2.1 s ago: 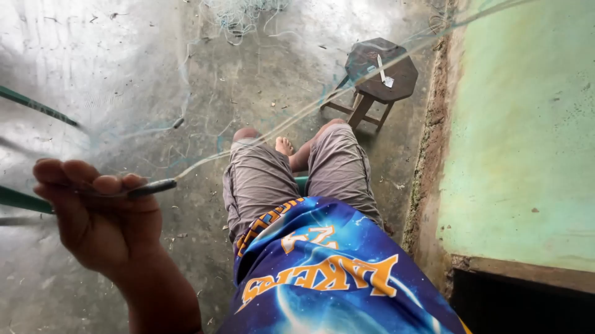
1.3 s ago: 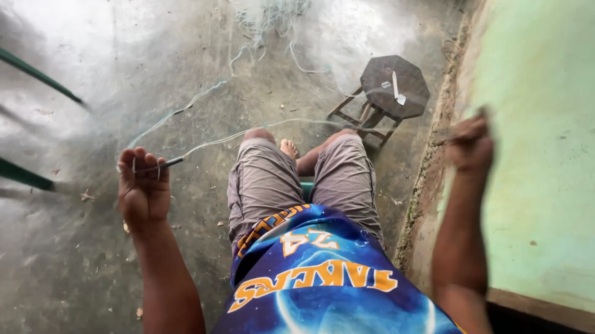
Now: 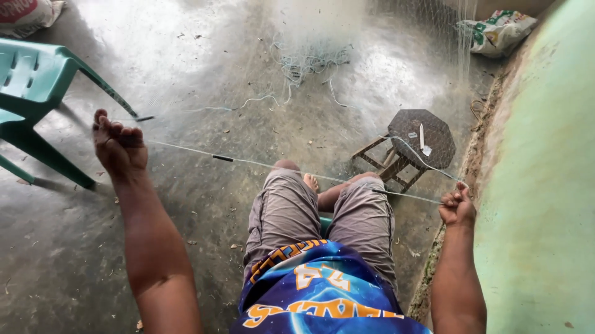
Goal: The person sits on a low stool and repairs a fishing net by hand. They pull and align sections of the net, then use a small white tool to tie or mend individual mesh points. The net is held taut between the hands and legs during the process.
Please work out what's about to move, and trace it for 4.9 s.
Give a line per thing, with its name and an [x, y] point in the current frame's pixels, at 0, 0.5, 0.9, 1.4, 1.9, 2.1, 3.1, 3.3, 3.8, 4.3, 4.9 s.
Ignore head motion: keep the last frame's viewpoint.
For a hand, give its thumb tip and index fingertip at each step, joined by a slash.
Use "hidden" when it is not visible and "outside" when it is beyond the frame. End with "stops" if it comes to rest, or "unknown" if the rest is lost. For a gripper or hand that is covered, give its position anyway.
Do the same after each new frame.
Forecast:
fishing net with pale blue weighted rope: [293, 171] [290, 182] [303, 178] [318, 171] [305, 168] [295, 161] [309, 159] [313, 158] [309, 162] [306, 166] [310, 157]
left hand: [102, 116]/[102, 112] [119, 166]/[120, 163] [150, 166]/[149, 164] [191, 166]/[191, 165] [158, 154]/[159, 155] [145, 155]/[146, 154] [141, 147]/[146, 150] [133, 146]/[142, 147] [130, 145]/[137, 149] [149, 159]/[151, 161] [173, 167]/[178, 166]
right hand: [467, 186]/[460, 183] [462, 192]/[454, 187] [474, 192]/[466, 188] [489, 169]/[480, 177] [442, 175]/[446, 179] [431, 172]/[436, 175] [430, 163]/[436, 166] [431, 161]/[435, 164] [428, 163]/[434, 166] [446, 167]/[453, 170] [462, 170]/[467, 170]

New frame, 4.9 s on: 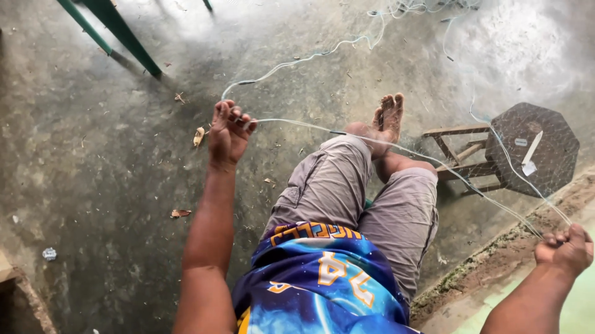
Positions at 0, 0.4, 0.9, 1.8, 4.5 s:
fishing net with pale blue weighted rope: [381, 142] [386, 128] [391, 123] [389, 118] [370, 146]
left hand: [224, 105]/[230, 105] [241, 113]/[246, 114] [250, 114]/[255, 114] [268, 122]/[270, 122] [198, 72]/[191, 76]
right hand: [572, 226]/[579, 230] [571, 216]/[578, 220] [573, 208]/[575, 212] [559, 205]/[558, 206] [532, 222]/[533, 212]

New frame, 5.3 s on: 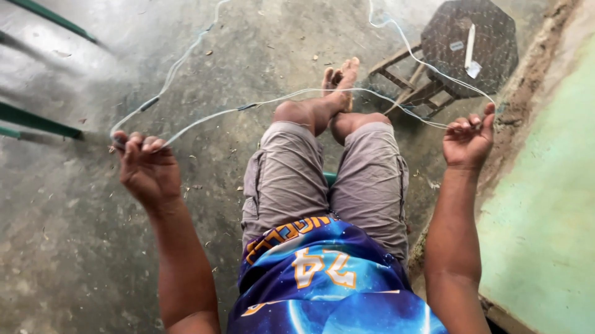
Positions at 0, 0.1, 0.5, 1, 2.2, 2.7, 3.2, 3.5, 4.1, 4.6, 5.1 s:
fishing net with pale blue weighted rope: [307, 91] [310, 91] [320, 81] [302, 116] [324, 132] [327, 128] [325, 127] [325, 128] [324, 126] [325, 126] [321, 121]
left hand: [133, 145]/[119, 136] [141, 148]/[128, 140] [169, 160]/[178, 148] [283, 141]/[290, 134] [320, 169]/[313, 157] [322, 163]/[302, 160] [333, 161]/[317, 145] [334, 163]/[322, 144] [333, 171]/[323, 148] [330, 172]/[321, 149] [322, 159]/[311, 145]
right hand: [492, 114]/[491, 106] [493, 111]/[492, 104] [489, 106]/[486, 97] [340, 128]/[303, 135] [358, 148]/[352, 150] [353, 151]/[352, 148] [350, 152]/[350, 149] [350, 151]/[349, 149] [341, 153]/[340, 148] [341, 152]/[340, 147] [337, 149]/[338, 145]

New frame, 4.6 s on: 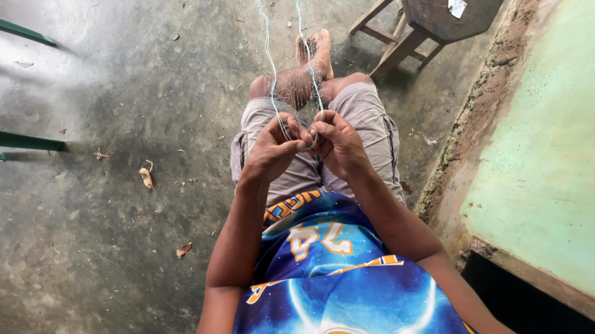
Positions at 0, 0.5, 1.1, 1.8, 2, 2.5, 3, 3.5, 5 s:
fishing net with pale blue weighted rope: [296, 97] [292, 93] [264, 68] [281, 42] [284, 53] [301, 77] [286, 86] [283, 93] [271, 99]
small razor blade: outside outside outside outside hidden hidden hidden hidden [291, 139]
left hand: [308, 146]/[296, 123] [300, 133]/[285, 121] [283, 121]/[265, 115] [288, 110]/[273, 104] [290, 108]/[274, 106] [307, 125]/[294, 116] [300, 134]/[284, 122] [293, 138]/[279, 125] [288, 142]/[271, 129]
right hand: [318, 122]/[317, 118] [314, 120]/[315, 116] [402, 23]/[401, 21] [404, 9]/outside outside [375, 89]/[376, 86] [350, 142]/[349, 138] [327, 151]/[323, 146] [295, 145]/[294, 140]

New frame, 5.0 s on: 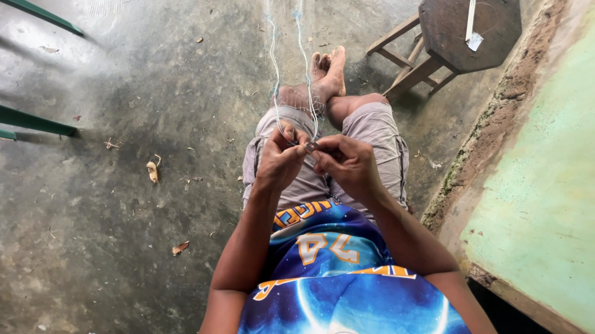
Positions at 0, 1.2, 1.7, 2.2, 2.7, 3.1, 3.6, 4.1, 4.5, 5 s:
fishing net with pale blue weighted rope: [296, 107] [295, 108] [296, 101] [304, 100] [319, 110] [322, 109] [319, 114] [315, 112] [313, 117] [313, 120]
small razor blade: [311, 147] [310, 147] hidden hidden hidden hidden hidden hidden [342, 142] [339, 145]
left hand: [306, 149]/[290, 136] [310, 149]/[292, 138] [289, 135]/[295, 132] [276, 126]/[278, 123] [316, 152]/[296, 143] [316, 147]/[293, 144] [315, 154]/[294, 149] [325, 157]/[298, 153] [333, 159]/[305, 160] [336, 159]/[310, 166]
right hand: [314, 153]/[313, 148] [310, 152]/[313, 147] [342, 120]/[334, 122] [373, 123]/[368, 120] [370, 132]/[366, 125] [369, 139]/[366, 134] [364, 142]/[360, 138] [356, 133]/[353, 131] [340, 153]/[342, 144] [336, 157]/[341, 149]

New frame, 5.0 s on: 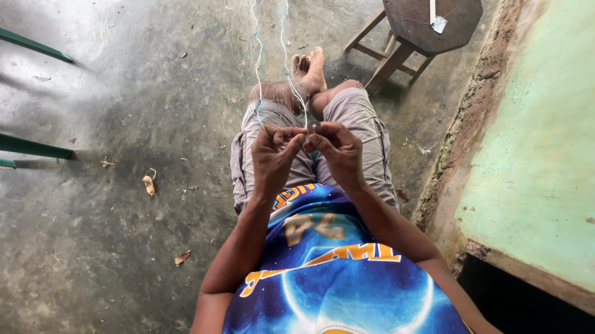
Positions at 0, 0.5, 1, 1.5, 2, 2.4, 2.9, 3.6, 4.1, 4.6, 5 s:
fishing net with pale blue weighted rope: [283, 102] [281, 104] [281, 105] [280, 105] [271, 106] [247, 82] [249, 60] [270, 53] [265, 70] [254, 99] [245, 118]
small razor blade: [314, 128] [313, 129] [313, 130] [313, 130] [357, 112] [387, 101] [410, 71] [420, 37] stops
white netting needle: [432, 11] [432, 11] [432, 11] [432, 11] [432, 11] [432, 11] [432, 11] [428, 4] outside [366, 65] [279, 159]
left hand: [307, 136]/[284, 145] [306, 139]/[285, 149] [304, 140]/[284, 150] [301, 141]/[281, 150] [293, 142]/[272, 147] [257, 124]/[244, 130] [249, 114]/[239, 119] [261, 113]/[258, 111] [260, 120]/[253, 116] [257, 147]/[246, 138] [250, 164]/[235, 156]
right hand: [310, 136]/[314, 129] [311, 133]/[312, 131] [310, 136]/[311, 134] [309, 137]/[309, 136] [319, 146]/[316, 134] [385, 103]/[390, 98] [412, 68]/[413, 68] outside outside [328, 132]/[324, 130] [287, 165]/[284, 159]

